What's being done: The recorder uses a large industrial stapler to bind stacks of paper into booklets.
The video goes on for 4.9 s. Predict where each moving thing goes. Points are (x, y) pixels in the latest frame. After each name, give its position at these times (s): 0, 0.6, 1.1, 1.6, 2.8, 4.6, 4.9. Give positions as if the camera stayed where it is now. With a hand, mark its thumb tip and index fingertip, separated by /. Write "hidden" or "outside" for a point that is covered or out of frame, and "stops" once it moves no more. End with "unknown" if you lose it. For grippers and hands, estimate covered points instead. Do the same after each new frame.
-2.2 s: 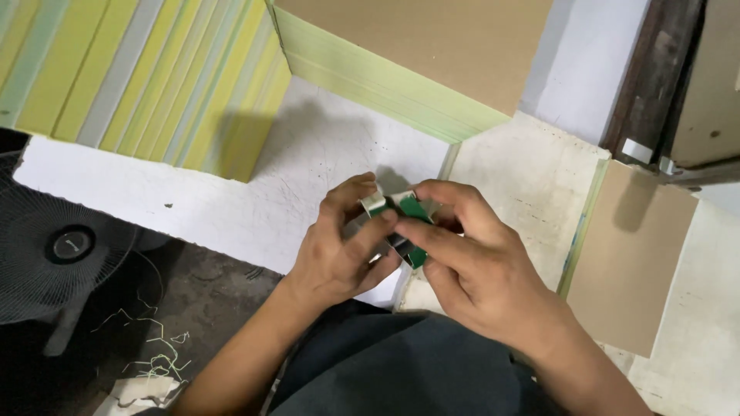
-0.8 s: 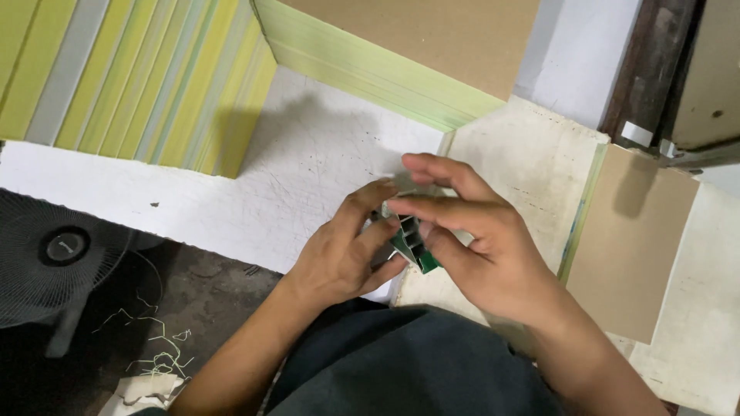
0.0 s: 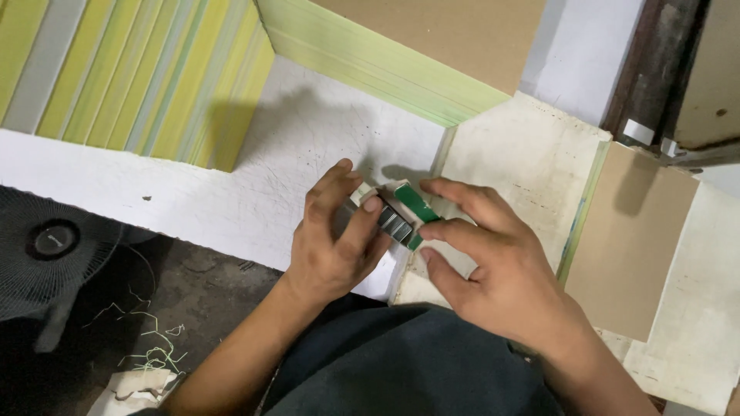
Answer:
green and white staple box: (391, 216) (379, 208) (377, 202) (414, 217) (509, 254) (297, 186) (297, 186)
strip of staples: hidden hidden hidden hidden hidden (714, 320) outside
left hand: (390, 220)/(378, 199) (392, 226)/(347, 175) (374, 230)/(364, 169) (390, 249)/(427, 155) (489, 278)/(558, 248) outside outside
right hand: (427, 253)/(424, 232) (432, 253)/(418, 236) (412, 256)/(397, 232) (446, 244)/(458, 238) (512, 284)/(502, 273) outside outside

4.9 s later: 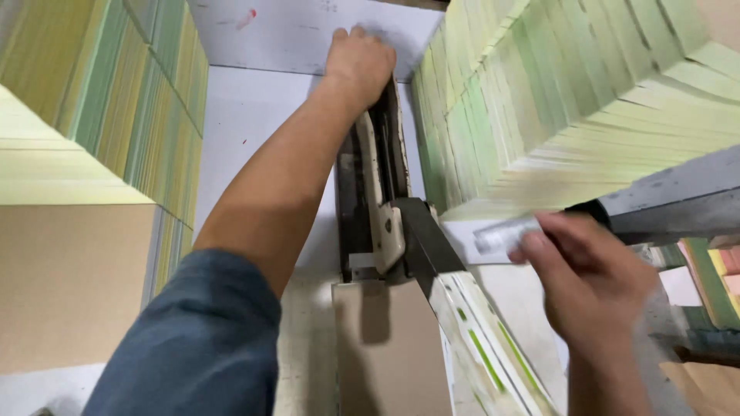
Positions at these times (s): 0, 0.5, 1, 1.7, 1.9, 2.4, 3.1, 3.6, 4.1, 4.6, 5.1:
strip of staples: (506, 236) (397, 182) (397, 192) hidden hidden hidden hidden hidden hidden hidden hidden
brown-covered paper booklet: (391, 352) (391, 352) (391, 352) (391, 352) (391, 352) (391, 352) (391, 352) (400, 371) stops
left hand: (372, 87)/(380, 73) (392, 42)/(397, 47) (392, 44)/(396, 48) (391, 40)/(392, 44) (384, 86)/(383, 85) (381, 236)/(351, 193) outside/(334, 381) (359, 379)/(341, 341) (367, 379)/(340, 333) (363, 392)/(336, 338) outside
right hand: (532, 238)/(540, 216) (392, 171)/(400, 159) (397, 184)/(400, 172) (412, 206)/(415, 193) (418, 177)/(417, 167) (575, 368)/(580, 338) outside/(482, 389) outside/(470, 391) outside/(465, 390) outside/(466, 381) outside/(460, 406)

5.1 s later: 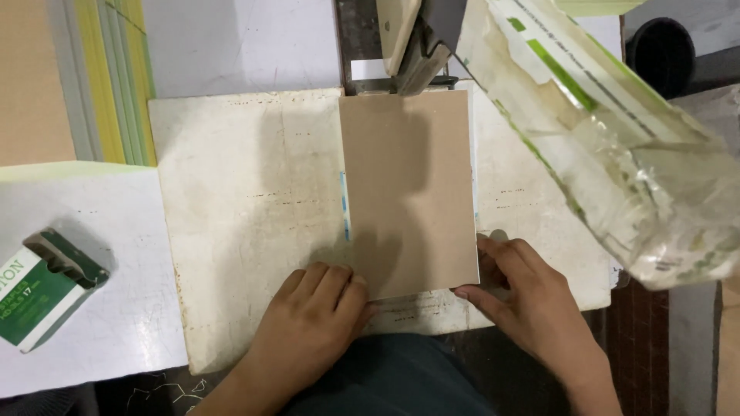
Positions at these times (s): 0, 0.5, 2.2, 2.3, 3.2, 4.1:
stapler lever with wrapped handle: (595, 133) (595, 133) hidden hidden (542, 146) (593, 111)
brown-covered paper booklet: (409, 194) (408, 194) (429, 181) (432, 193) (423, 197) (450, 195)
left hand: (373, 316)/(358, 290) (366, 308)/(359, 291) (379, 239)/(378, 200) (374, 253)/(376, 200) (366, 247)/(373, 195) (385, 190)/(381, 196)

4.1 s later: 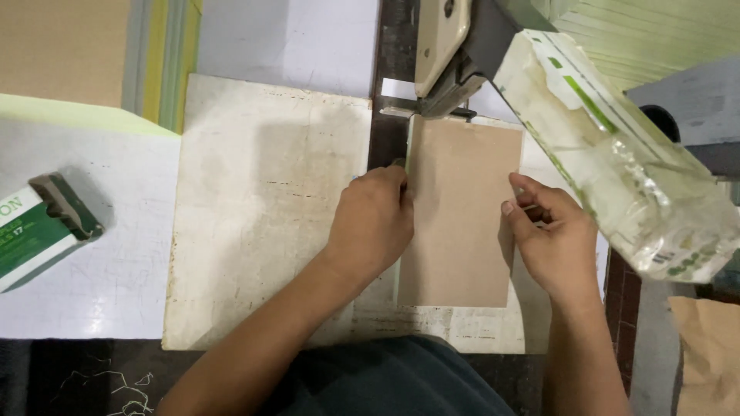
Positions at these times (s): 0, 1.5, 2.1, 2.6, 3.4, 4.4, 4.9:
stapler lever with wrapped handle: (607, 150) (544, 171) (576, 146) (627, 132) (627, 132) (627, 132) (502, 163)
brown-covered paper booklet: (460, 214) (458, 204) (462, 208) (449, 210) (392, 207) (380, 196) (366, 192)
left hand: (407, 190)/(402, 196) (431, 284)/(440, 262) (427, 303)/(441, 259) (432, 316)/(441, 269) (383, 305)/(390, 259) (375, 302)/(376, 253) (360, 294)/(366, 248)
right hand: (508, 205)/(515, 176) (489, 201)/(513, 198) (562, 156)/(520, 158) (497, 206)/(504, 173) (448, 198)/(449, 167) (538, 171)/(531, 142) (469, 189)/(495, 186)

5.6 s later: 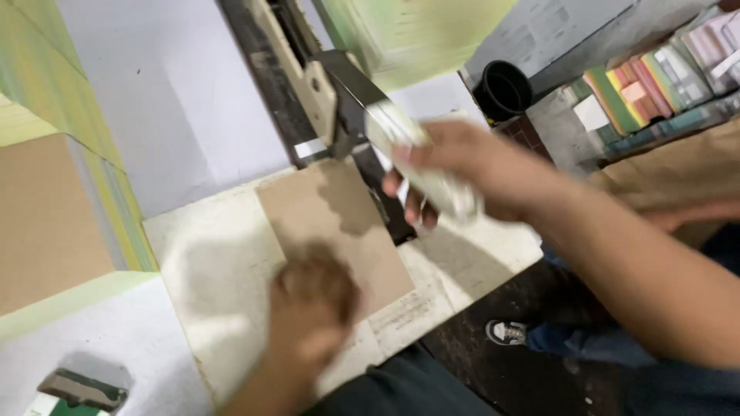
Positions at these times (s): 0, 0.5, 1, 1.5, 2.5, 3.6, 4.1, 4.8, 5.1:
stapler lever with wrapped handle: (410, 150) (473, 141) stops
brown-covered paper booklet: (335, 243) (404, 260) (501, 239) outside outside outside stops
brown-covered paper booklet: (49, 220) (49, 220) (49, 220) (49, 220) (49, 220) (49, 220) (49, 220) (49, 220) outside
left hand: (364, 289)/(346, 262) (358, 233)/(340, 211) unknown
right hand: (398, 148)/(386, 153) (435, 267)/(438, 233) (551, 219)/(521, 184) outside outside unknown

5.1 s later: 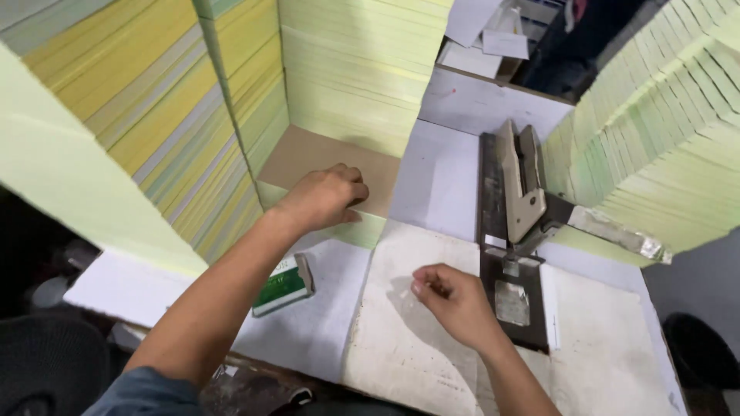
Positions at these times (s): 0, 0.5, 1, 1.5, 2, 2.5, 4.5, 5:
brown-covered paper booklet: (330, 170) (331, 177) (328, 175) (326, 174) (336, 179) (444, 303) (497, 333) (521, 335)
left hand: (354, 221)/(356, 204) (347, 211)/(352, 199) (343, 205)/(350, 198) (339, 182)/(365, 162) (354, 206)/(354, 174) (415, 271)/(407, 241) (445, 322)/(434, 292) (480, 323)/(467, 285)
right hand: (417, 288)/(419, 281) (411, 231)/(408, 226) (392, 219)/(388, 212) (386, 211)/(387, 203) (396, 167)/(387, 171) (527, 314)/(530, 288) unknown

